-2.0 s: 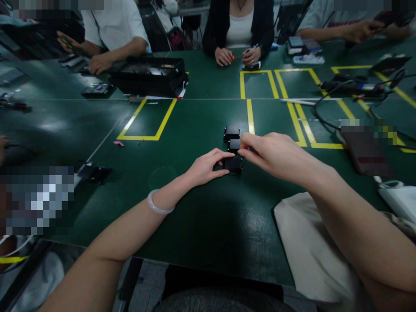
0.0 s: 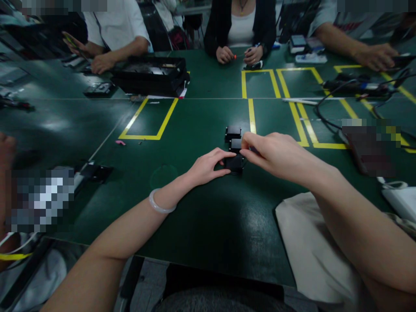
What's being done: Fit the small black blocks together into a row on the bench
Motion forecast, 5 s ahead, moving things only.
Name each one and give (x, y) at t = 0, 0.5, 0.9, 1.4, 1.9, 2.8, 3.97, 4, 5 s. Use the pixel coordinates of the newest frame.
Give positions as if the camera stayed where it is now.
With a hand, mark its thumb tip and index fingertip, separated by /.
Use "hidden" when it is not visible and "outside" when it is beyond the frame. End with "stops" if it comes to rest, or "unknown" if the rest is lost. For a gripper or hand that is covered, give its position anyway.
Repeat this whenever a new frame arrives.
right hand: (243, 152)/(245, 151) (246, 149)/(244, 147) (245, 150)/(245, 146) (246, 149)/(244, 145) (245, 149)/(243, 144) (244, 150)/(245, 144) (242, 151)/(244, 147) (243, 151)/(244, 147) (248, 148)/(247, 141)

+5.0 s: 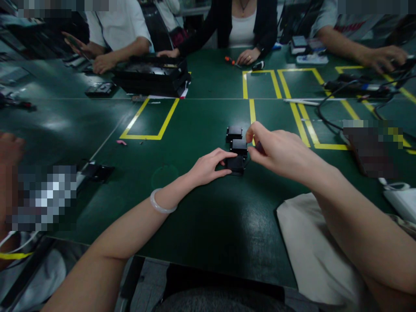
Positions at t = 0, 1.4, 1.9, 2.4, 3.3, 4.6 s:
right hand: (250, 148)/(249, 141) (242, 151)/(247, 149) (247, 150)/(251, 147) (242, 152)/(249, 153) (245, 150)/(244, 146) (246, 150)/(246, 148)

